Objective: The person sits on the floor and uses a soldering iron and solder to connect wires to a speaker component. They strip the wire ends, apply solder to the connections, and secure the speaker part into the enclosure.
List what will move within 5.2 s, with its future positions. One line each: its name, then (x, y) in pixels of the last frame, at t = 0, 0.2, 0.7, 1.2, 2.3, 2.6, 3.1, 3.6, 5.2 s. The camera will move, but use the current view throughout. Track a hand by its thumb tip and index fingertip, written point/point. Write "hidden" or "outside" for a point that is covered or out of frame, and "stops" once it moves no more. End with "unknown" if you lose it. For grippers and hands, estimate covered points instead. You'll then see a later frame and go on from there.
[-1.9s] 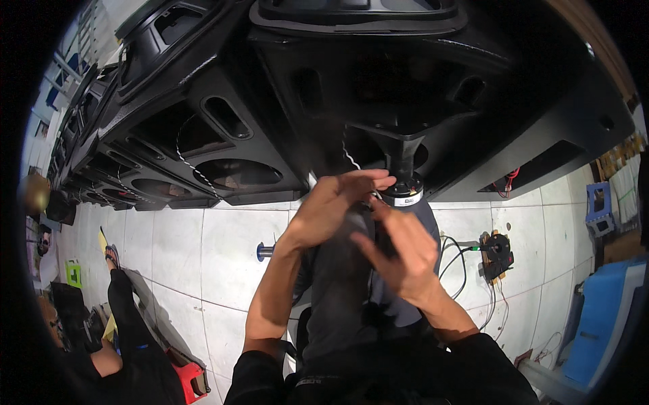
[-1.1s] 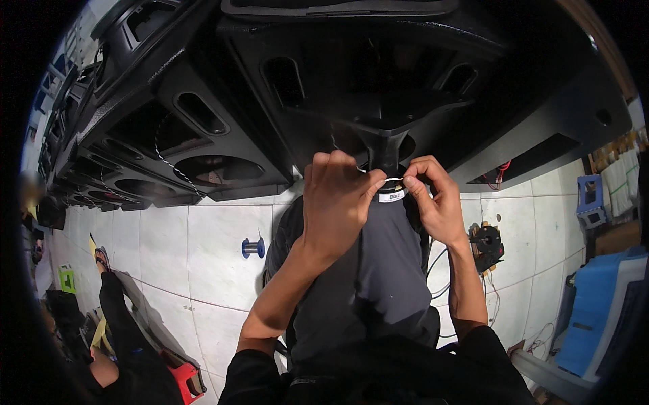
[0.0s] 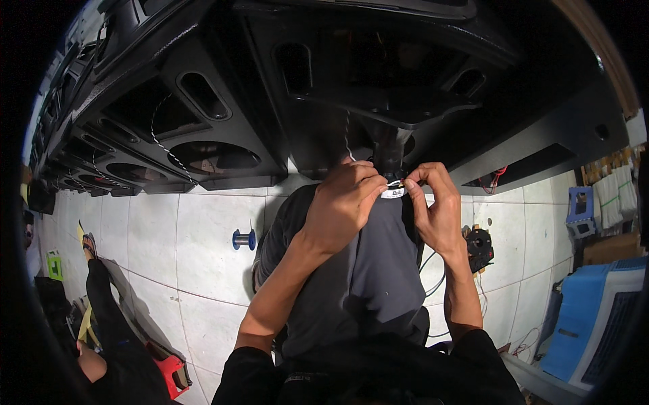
twisted black-and-white wire: (349, 148) (349, 147) (350, 149) (344, 149) (341, 152) (340, 152) (339, 153) (336, 154) (336, 158)
right hand: (409, 183)/(414, 180) (409, 182)/(414, 179) (407, 184)/(413, 179) (411, 192)/(418, 172) (425, 183)/(413, 168) (418, 180)/(408, 173) (412, 177)/(410, 175) (414, 179)/(411, 172) (418, 179)/(412, 177)

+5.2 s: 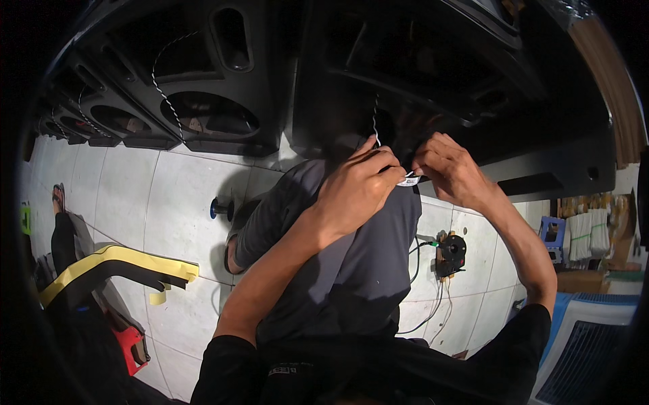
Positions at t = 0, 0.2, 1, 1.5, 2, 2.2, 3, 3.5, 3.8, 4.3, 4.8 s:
left hand: (397, 179)/(401, 173) (395, 176)/(400, 169) (394, 175)/(399, 161) (292, 143)/(289, 134) (213, 211)/(216, 215) (214, 201)/(215, 203) (399, 175)/(401, 160) (396, 178)/(398, 163) (401, 180)/(402, 165) (399, 188)/(399, 174) (395, 187)/(395, 174)
right hand: (425, 171)/(423, 168) (422, 170)/(421, 165) (415, 168)/(419, 164) (447, 178)/(442, 174) (438, 195)/(438, 189) (421, 171)/(421, 162) (405, 142)/(403, 128) (396, 142)/(401, 142) (404, 142)/(415, 153) (408, 152)/(414, 160) (407, 152)/(408, 151)

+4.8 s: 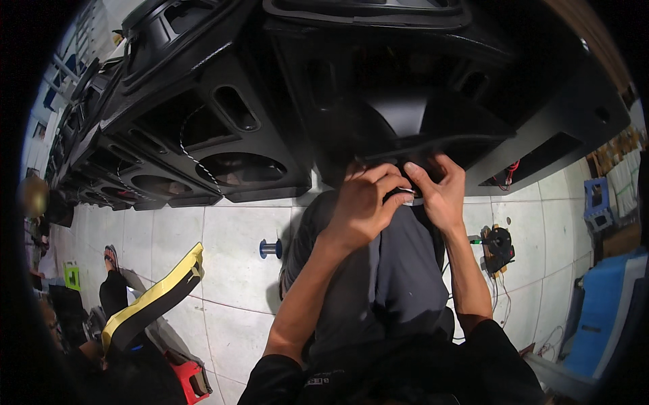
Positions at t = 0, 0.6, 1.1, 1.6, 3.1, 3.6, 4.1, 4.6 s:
blue solder spool: (270, 248) (270, 248) (270, 248) (270, 248) (270, 248) (270, 252) (270, 254) (259, 240)
left hand: (406, 200)/(405, 189) (410, 193)/(406, 176) (410, 192)/(406, 176) (405, 191)/(406, 182) (352, 164)/(350, 155) (269, 242)/(269, 245) (274, 250)/(272, 257) (256, 236)/(259, 238)
right hand: (409, 165)/(412, 164) (408, 162)/(406, 149) (419, 154)/(411, 141) (427, 185)/(426, 171) (456, 183)/(452, 170) (470, 197)/(465, 191) (456, 202)/(453, 197) (469, 213)/(466, 209)

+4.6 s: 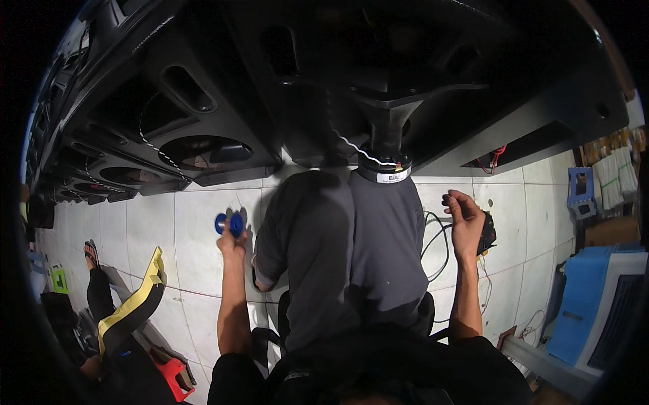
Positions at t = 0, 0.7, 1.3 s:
blue solder spool: (229, 224) (326, 241) (339, 232)
left hand: (226, 220)/(230, 221) (333, 261)/(321, 218) (323, 239)/(304, 203)
right hand: (451, 198)/(447, 193) (377, 220)/(376, 220) (461, 217)/(464, 208)

